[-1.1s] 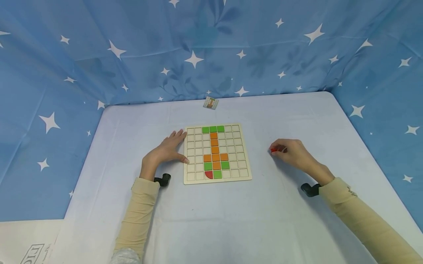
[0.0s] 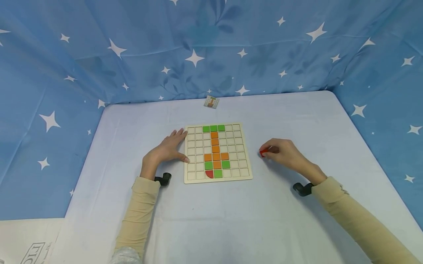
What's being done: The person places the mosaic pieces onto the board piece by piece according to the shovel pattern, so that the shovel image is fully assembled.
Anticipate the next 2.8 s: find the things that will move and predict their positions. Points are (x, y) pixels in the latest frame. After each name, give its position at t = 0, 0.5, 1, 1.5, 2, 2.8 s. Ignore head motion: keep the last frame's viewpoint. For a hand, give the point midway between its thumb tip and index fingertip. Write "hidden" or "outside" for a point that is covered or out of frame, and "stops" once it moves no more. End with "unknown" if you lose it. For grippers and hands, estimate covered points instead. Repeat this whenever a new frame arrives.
red quarter-circle mosaic piece: (263, 153) (256, 156) (247, 159) (236, 165) (228, 171) (225, 173)
right hand: (266, 154) (261, 155) (251, 158) (241, 164) (233, 170) (229, 173)

